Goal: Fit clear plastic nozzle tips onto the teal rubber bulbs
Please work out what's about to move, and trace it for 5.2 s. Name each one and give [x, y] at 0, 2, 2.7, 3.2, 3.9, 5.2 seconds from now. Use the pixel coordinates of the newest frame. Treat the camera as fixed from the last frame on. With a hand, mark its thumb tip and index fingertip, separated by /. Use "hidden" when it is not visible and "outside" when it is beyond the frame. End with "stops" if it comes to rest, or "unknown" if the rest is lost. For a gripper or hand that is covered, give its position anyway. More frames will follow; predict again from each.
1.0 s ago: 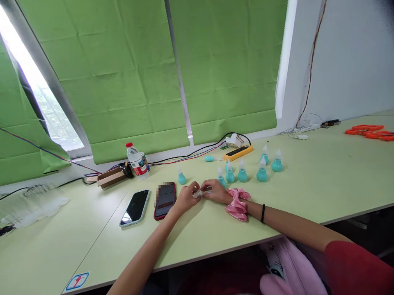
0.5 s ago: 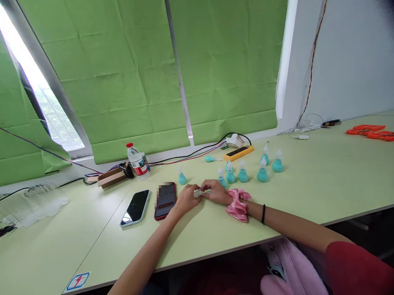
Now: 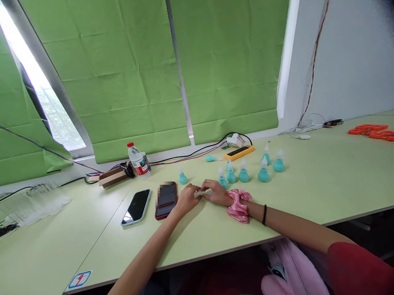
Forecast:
teal rubber bulb: [230, 166] [213, 137] [192, 200] [193, 193] [199, 197] [200, 197]
clear plastic nozzle base: [198, 194] [195, 185] hidden hidden [203, 194] [203, 195]
left hand: [201, 196]/[203, 192] [198, 186]/[195, 180] [191, 179]/[191, 180] [203, 189]/[199, 187] [201, 204]/[201, 193] [200, 199]/[198, 197]
right hand: [204, 194]/[202, 194] [213, 132]/[212, 133] [193, 198]/[191, 190] [197, 183]/[200, 183] [203, 199]/[201, 197] [203, 194]/[207, 198]

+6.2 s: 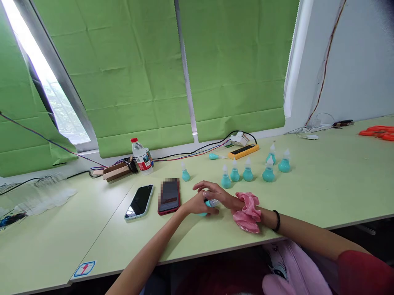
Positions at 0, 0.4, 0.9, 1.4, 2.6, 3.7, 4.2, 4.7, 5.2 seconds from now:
teal rubber bulb: [206, 206] [208, 208] [206, 213] [205, 200] [206, 199] hidden [208, 199] [206, 192] [201, 192]
clear plastic nozzle base: [213, 202] [214, 203] [213, 199] [211, 195] [210, 197] hidden [211, 197] [211, 188] [206, 191]
left hand: [216, 213]/[213, 210] [216, 212]/[213, 207] [216, 211]/[213, 207] [216, 206]/[216, 202] [208, 200]/[207, 202] [216, 202]/[211, 197] [214, 200]/[209, 197] [213, 191]/[211, 190] [208, 192]/[204, 190]
right hand: [204, 193]/[196, 191] [202, 198]/[197, 198] [203, 200]/[197, 198] [206, 188]/[203, 191] [210, 186]/[215, 195] unknown

